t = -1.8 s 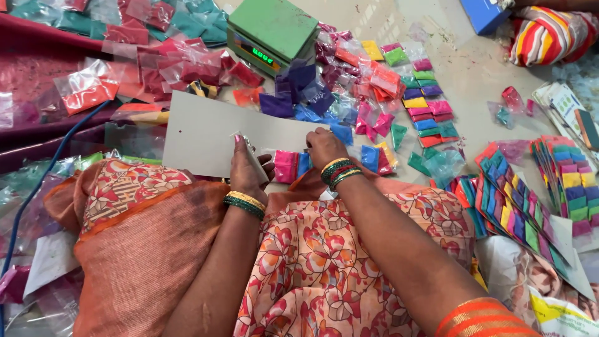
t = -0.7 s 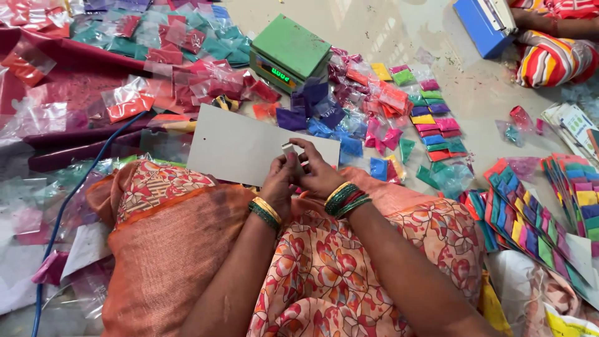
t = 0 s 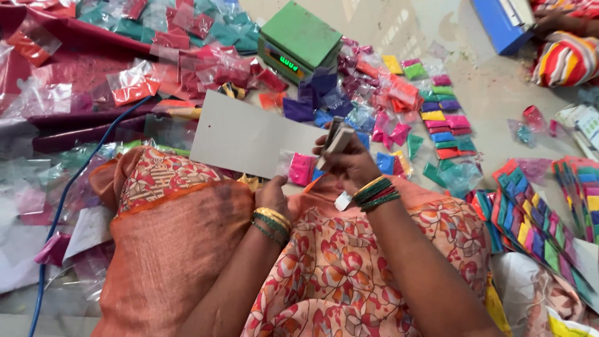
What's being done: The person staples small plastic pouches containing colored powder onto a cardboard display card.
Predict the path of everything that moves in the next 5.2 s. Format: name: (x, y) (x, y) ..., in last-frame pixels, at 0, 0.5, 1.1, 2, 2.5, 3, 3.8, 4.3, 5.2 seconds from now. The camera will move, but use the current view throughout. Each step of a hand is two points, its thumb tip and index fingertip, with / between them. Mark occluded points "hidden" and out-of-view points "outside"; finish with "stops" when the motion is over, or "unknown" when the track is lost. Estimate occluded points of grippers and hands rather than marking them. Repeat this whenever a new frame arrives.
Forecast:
grey cardboard display card: (257, 140) (256, 139) (279, 125) (268, 120) (261, 122) (259, 120) (266, 133) (266, 130) (280, 126)
small metal stapler: (334, 143) (336, 140) (352, 134) (328, 147) (321, 149) (317, 149) (318, 151) (318, 152) (345, 155)
left hand: (283, 176)/(281, 179) (283, 161)/(274, 166) (294, 165)/(288, 162) (299, 160)/(294, 158) (295, 159)/(289, 155) (294, 161)/(287, 155) (292, 166)/(289, 164) (290, 165)/(286, 161) (292, 167)/(284, 166)
right hand: (326, 158)/(328, 128) (340, 132)/(327, 120) (376, 115)/(339, 112) (310, 156)/(317, 146) (306, 159)/(311, 150) (303, 159)/(307, 153) (309, 164)/(310, 158) (306, 166)/(307, 162) (330, 162)/(334, 158)

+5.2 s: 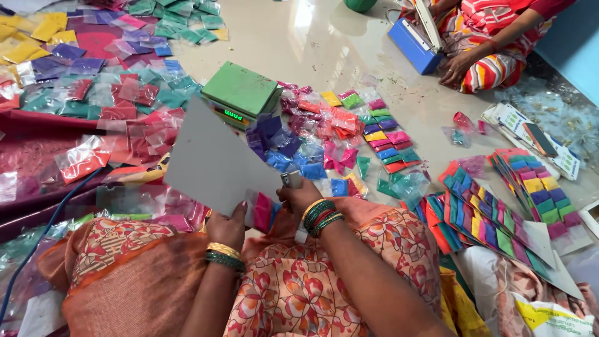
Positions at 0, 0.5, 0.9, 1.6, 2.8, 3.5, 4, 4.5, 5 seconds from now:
grey cardboard display card: (223, 167) (203, 154) (102, 170) (224, 190) (207, 190) (214, 187) (217, 186) (220, 181) (220, 179)
small metal stapler: (292, 181) (402, 149) (360, 171) (366, 149) (328, 155) (330, 151) (280, 183) (273, 186) (272, 181)
yellow powder pouch: (354, 183) (354, 183) (353, 175) (352, 158) (316, 170) (315, 169) (264, 194) (257, 197) (256, 197)
left hand: (242, 201)/(236, 203) (187, 185)/(179, 177) (123, 191)/(103, 188) (244, 210)/(248, 212) (225, 206)/(233, 208) (224, 200)/(234, 205) (228, 196)/(233, 203) (237, 201)/(237, 206) (236, 205)/(236, 207)
right hand: (278, 189)/(283, 185) (385, 154)/(389, 158) (375, 158)/(378, 161) (352, 159)/(358, 161) (327, 167)/(335, 160) (320, 169)/(329, 167) (268, 197)/(274, 192) (261, 197)/(268, 195) (266, 192)/(273, 188)

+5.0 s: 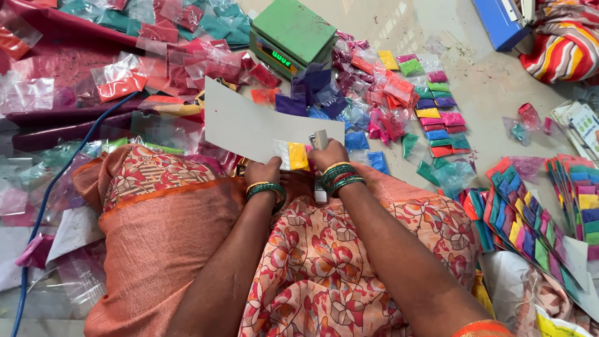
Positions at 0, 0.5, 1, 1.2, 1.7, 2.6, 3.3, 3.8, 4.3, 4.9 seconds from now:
grey cardboard display card: (267, 128) (265, 113) (263, 108) (260, 108) (256, 107) (275, 116) (266, 134) (264, 139) (264, 131) (267, 135)
small metal stapler: (319, 142) (306, 183) (308, 178) (304, 177) (307, 181) (304, 171) (300, 179) (301, 183) (298, 177) (349, 130)
yellow powder pouch: (296, 155) (297, 144) (302, 138) (298, 138) (295, 136) (311, 146) (317, 150) (317, 153) (310, 149) (300, 161)
left hand: (279, 158)/(277, 161) (279, 145)/(278, 146) (285, 140)/(284, 141) (280, 140)/(277, 138) (276, 139)/(280, 145) (292, 150)/(288, 150) (296, 151)/(286, 144) (298, 153)/(284, 145) (284, 147)/(283, 148) (276, 152)/(277, 157)
right hand: (311, 152)/(318, 149) (311, 161)/(294, 171) (309, 157)/(294, 159) (309, 154)/(286, 159) (315, 158)/(302, 161) (304, 154)/(296, 165) (301, 162)/(298, 160) (303, 160)/(299, 154) (297, 157)/(294, 155) (343, 144)/(350, 136)

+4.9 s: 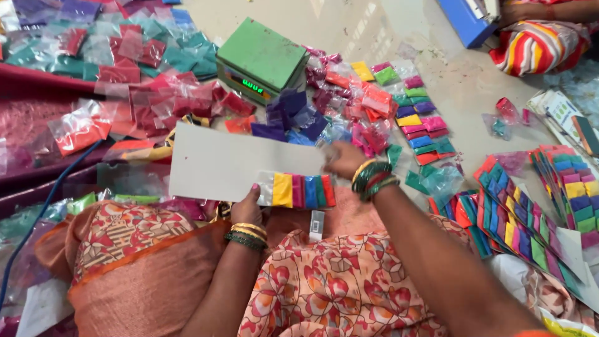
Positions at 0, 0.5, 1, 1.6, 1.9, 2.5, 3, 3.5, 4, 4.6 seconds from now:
grey cardboard display card: (245, 167) (254, 168) (251, 163) (245, 158) (249, 155) (257, 147) (261, 141) (274, 161) (266, 167) (269, 170)
small metal stapler: (328, 153) (326, 119) (334, 118) (291, 153) (285, 153) (295, 225) (286, 207) (285, 203) (284, 218) (284, 221)
yellow powder pouch: (282, 189) (291, 196) (288, 190) (292, 195) (290, 189) (295, 179) (302, 176) (311, 186) (314, 189) (314, 193)
dark blue powder pouch: (313, 126) (308, 122) (305, 138) (275, 185) (274, 182) (279, 172) (286, 170) (294, 181) (296, 183) (296, 188)
left hand: (256, 184)/(258, 187) (264, 191)/(266, 193) (251, 175)/(261, 182) (258, 175)/(257, 181) (255, 181)/(255, 184) (261, 173)/(262, 174) (267, 173)/(261, 170) (274, 186)/(265, 185) (279, 183)/(270, 180) (278, 188)/(267, 187)
right hand: (323, 168)/(330, 158) (316, 129)/(332, 113) (319, 127)/(323, 121) (281, 175)/(286, 163) (283, 170)/(290, 159) (293, 208)/(284, 211) (284, 191)/(271, 190) (283, 189)/(279, 195) (284, 190)/(277, 192) (285, 195)/(278, 198)

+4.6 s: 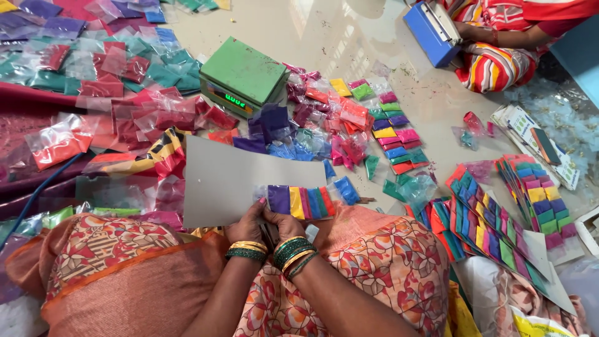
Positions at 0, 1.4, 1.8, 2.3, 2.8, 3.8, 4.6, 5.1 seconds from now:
grey cardboard display card: (251, 181) (248, 171) (248, 168) (249, 173) (252, 174) (243, 167) stops
small metal stapler: (268, 231) (265, 215) (262, 222) (264, 225) (301, 196) (322, 147) (263, 185) (261, 187)
teal green powder pouch: (372, 166) (372, 166) (372, 166) (372, 166) (372, 166) (302, 167) (248, 192) (250, 195)
left hand: (261, 198)/(249, 198) (245, 185)/(251, 189) (243, 183)/(247, 189) (244, 187)/(244, 189) (246, 187)/(247, 192) (242, 179)/(243, 183) (236, 183)/(241, 186) (236, 181)/(240, 188)
right hand: (267, 206)/(261, 209) (263, 199)/(258, 201) (258, 207)/(256, 205) (259, 234)/(256, 234) (288, 214)/(290, 211) (314, 165)/(318, 157) (259, 204)/(255, 172) (258, 211)/(261, 180)

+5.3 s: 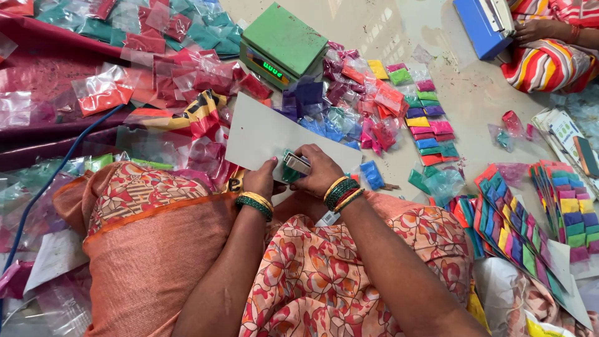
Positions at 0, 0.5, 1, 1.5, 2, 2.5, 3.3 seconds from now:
grey cardboard display card: (283, 142) (287, 137) (294, 136) (296, 136) (304, 145) (305, 149) (292, 152)
small metal stapler: (298, 164) (337, 163) (302, 196) (303, 195) (298, 186) (301, 195) (286, 194)
yellow powder pouch: hidden (319, 175) (321, 169) (330, 169) (332, 179) (339, 178) (339, 177)
dark blue powder pouch: hidden (308, 170) (310, 165) (317, 164) (321, 173) (328, 174) (327, 174)
teal green powder pouch: (289, 170) (293, 164) (296, 158) (303, 157) (309, 166) (318, 165) (324, 167)
left hand: (274, 156)/(268, 162) (279, 156)/(276, 156) (283, 151)/(281, 155) (288, 154)/(286, 156) (289, 165)/(283, 170) (297, 167)/(286, 164) (294, 163)/(285, 159)
right hand: (293, 186)/(296, 157) (336, 137)/(327, 153) (305, 182)/(287, 181) (304, 182)/(290, 179) (298, 171)/(288, 173) (301, 174)/(290, 173) (291, 174)/(284, 176)

